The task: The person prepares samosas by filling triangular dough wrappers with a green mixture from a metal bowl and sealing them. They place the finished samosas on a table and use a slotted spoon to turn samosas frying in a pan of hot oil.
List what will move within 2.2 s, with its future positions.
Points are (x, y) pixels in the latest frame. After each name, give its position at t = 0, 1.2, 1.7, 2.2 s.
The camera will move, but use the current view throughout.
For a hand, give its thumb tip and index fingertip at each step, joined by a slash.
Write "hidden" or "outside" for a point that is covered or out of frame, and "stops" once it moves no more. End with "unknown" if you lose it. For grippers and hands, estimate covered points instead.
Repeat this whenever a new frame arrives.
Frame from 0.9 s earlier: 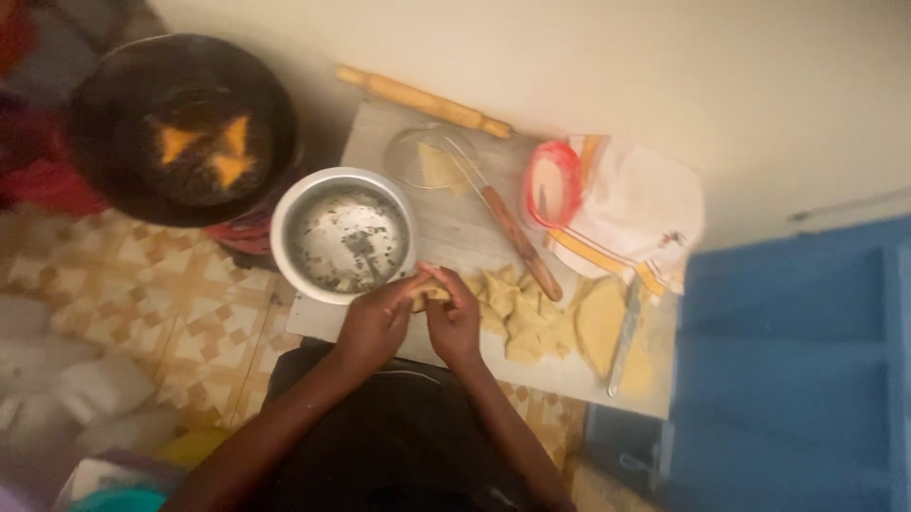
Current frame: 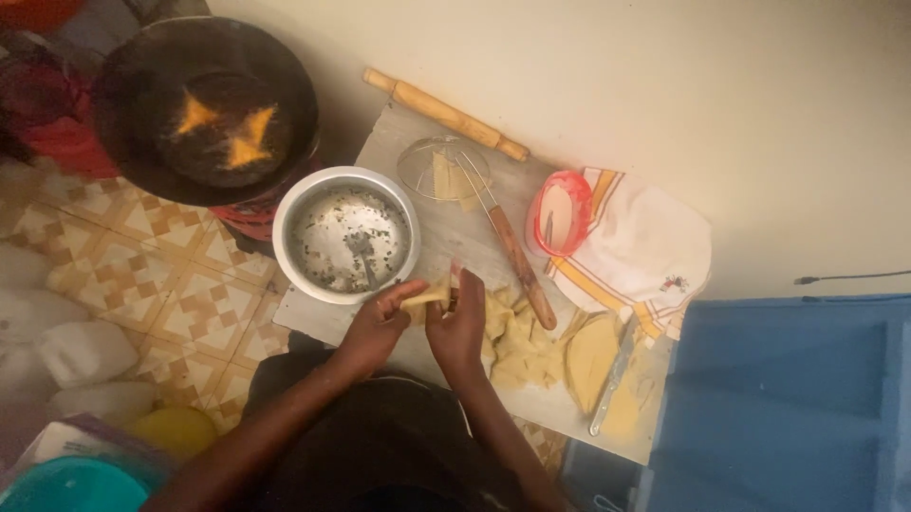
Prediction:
raw folded samosa: (431, 296) (468, 272) (448, 278) (448, 278)
wire slotted spoon with wooden handle: (491, 209) (491, 209) (492, 203) (223, 110)
left hand: (406, 310)/(422, 276) (463, 272)/(464, 264) (409, 331)/(429, 330) (197, 402)/(208, 387)
right hand: (439, 299)/(461, 266) (495, 275)/(508, 251) (524, 282)/(534, 273) (317, 194)/(324, 197)

